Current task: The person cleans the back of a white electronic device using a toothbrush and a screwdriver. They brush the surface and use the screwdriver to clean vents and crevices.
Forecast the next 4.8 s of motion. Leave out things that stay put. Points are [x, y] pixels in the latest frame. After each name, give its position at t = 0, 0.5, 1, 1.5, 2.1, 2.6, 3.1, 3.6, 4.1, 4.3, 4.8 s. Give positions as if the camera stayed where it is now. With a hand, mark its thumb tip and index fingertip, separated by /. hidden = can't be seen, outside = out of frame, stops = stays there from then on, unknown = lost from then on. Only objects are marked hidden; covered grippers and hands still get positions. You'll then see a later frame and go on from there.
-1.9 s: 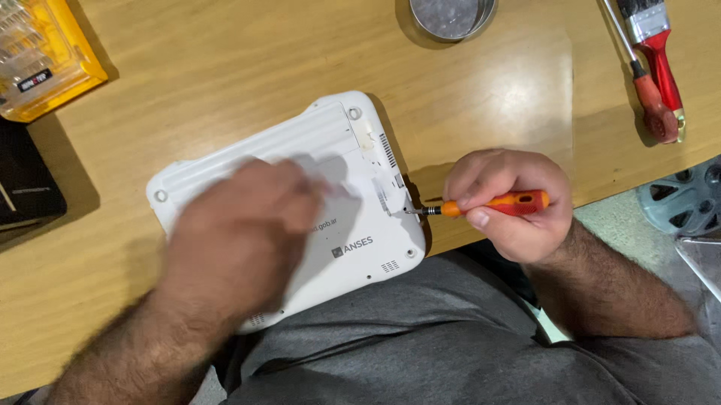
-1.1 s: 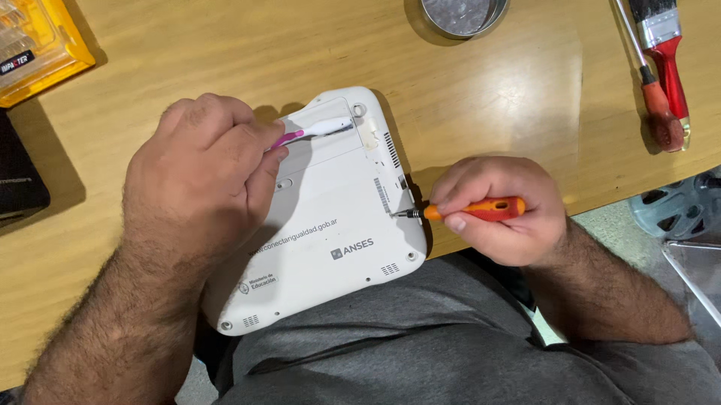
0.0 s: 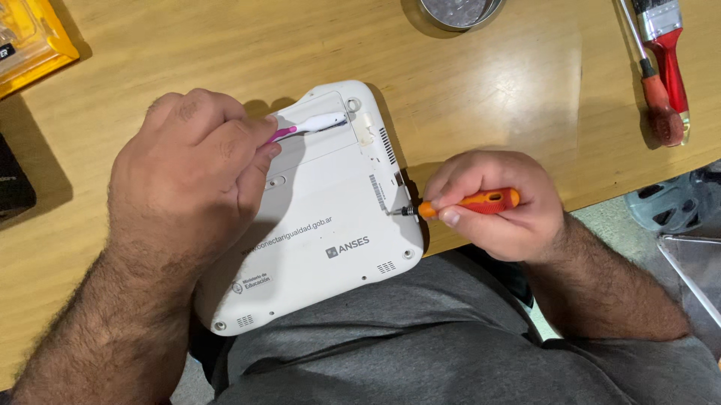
pink and white toothbrush: [283, 133] [283, 134] [283, 133] [283, 134] [284, 133] [354, 252] [342, 205] [311, 148] [276, 117] [281, 123] [283, 125]
orange and red precision screwdriver: [455, 206] [455, 203] [455, 208] [456, 203] [454, 206] [519, 176] [515, 184] [504, 189] [447, 173] stops
left hand: [261, 136]/[270, 130] [265, 137]/[271, 130] [264, 136]/[271, 128] [263, 137]/[271, 131] [267, 132]/[270, 131] [351, 246]/[335, 243] [330, 208]/[348, 206] [251, 226]/[309, 144] [262, 122]/[264, 106] [263, 123]/[270, 114] [263, 126]/[272, 120]
right hand: [439, 212]/[444, 207] [442, 209]/[446, 206] [438, 214]/[444, 209] [438, 208]/[444, 205] [434, 212]/[442, 207] [514, 175]/[521, 170] [510, 187]/[513, 178] [494, 189]/[499, 185] [438, 180]/[439, 172] stops

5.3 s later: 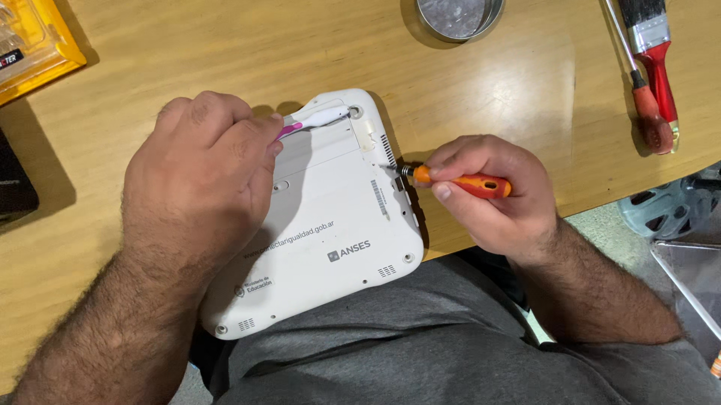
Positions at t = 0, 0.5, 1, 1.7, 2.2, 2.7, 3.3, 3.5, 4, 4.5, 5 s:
pink and white toothbrush: [288, 129] [289, 129] [300, 142] [311, 147] [378, 226] [305, 135] [318, 148] [323, 153] [331, 161] [342, 170] [337, 154]
orange and red precision screwdriver: [447, 178] [439, 183] [439, 181] [483, 168] [483, 176] [462, 188] [464, 187] [464, 186] [465, 186] [463, 185] [507, 187]
left hand: [264, 129]/[276, 128] [269, 127]/[276, 124] [275, 144]/[287, 136] [253, 225]/[308, 153] [362, 229]/[356, 217] [281, 128]/[288, 122] [295, 144]/[302, 136] [300, 148]/[309, 140] [304, 157]/[319, 148] [326, 163]/[324, 161] [306, 158]/[316, 135]
right hand: [438, 184]/[438, 178] [426, 194]/[429, 185] [427, 189]/[430, 180] [477, 172]/[482, 167] [477, 181]/[483, 174] [449, 190]/[451, 186] [451, 189]/[455, 188] [451, 189]/[455, 188] [453, 188]/[458, 186] [450, 187]/[455, 184] [499, 189]/[506, 185]

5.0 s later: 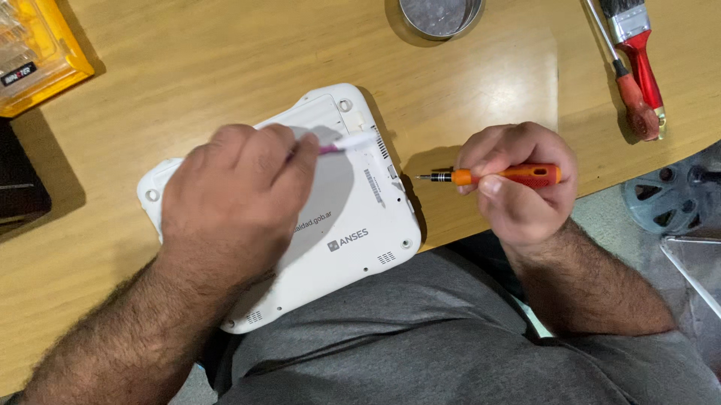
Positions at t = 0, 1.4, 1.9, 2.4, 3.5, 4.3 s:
pink and white toothbrush: [326, 150] [301, 145] [309, 152] stops
orange and red precision screwdriver: [490, 175] [445, 195] [444, 194] [472, 210] [437, 195] [437, 194]
left hand: [296, 154]/[305, 132] [277, 144]/[285, 133] [262, 147]/[297, 141] [256, 143]/[281, 138] [264, 144]/[292, 137] [263, 149]/[292, 142]
right hand: [483, 178]/[489, 173] [434, 201]/[438, 202] [432, 200]/[436, 197] [448, 224]/[450, 208] [408, 202]/[416, 194] [408, 201]/[413, 194]

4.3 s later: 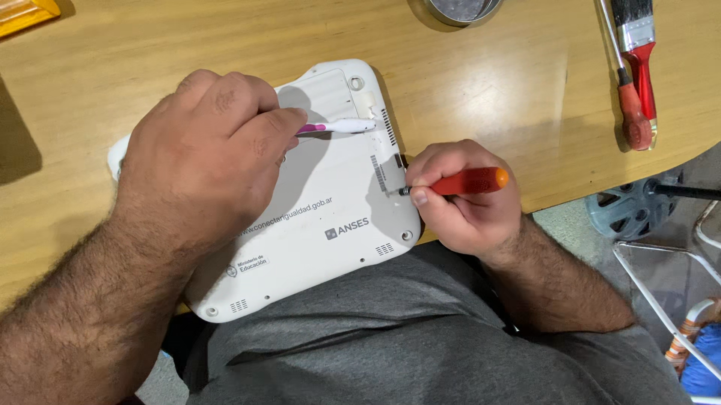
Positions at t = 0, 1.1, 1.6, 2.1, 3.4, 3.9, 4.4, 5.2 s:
pink and white toothbrush: [312, 128] [313, 129] [315, 133] [314, 129] [216, 57] [273, 282] [253, 303] [376, 380]
orange and red precision screwdriver: [448, 185] [450, 185] [450, 186] [498, 159] [467, 113] [461, 187] [514, 141] [481, 254]
left hand: [264, 120]/[298, 115] [263, 116]/[300, 113] [274, 123]/[302, 115] [268, 136]/[294, 118] [188, 69]/[204, 58] [259, 279]/[238, 294] [228, 312]/[257, 303] outside
right hand: [416, 189]/[424, 183] [414, 192]/[422, 183] [414, 191]/[423, 182] [460, 161]/[467, 158] [438, 111]/[453, 92] [464, 168]/[458, 143] [478, 139]/[486, 111] [377, 374]/[383, 335]

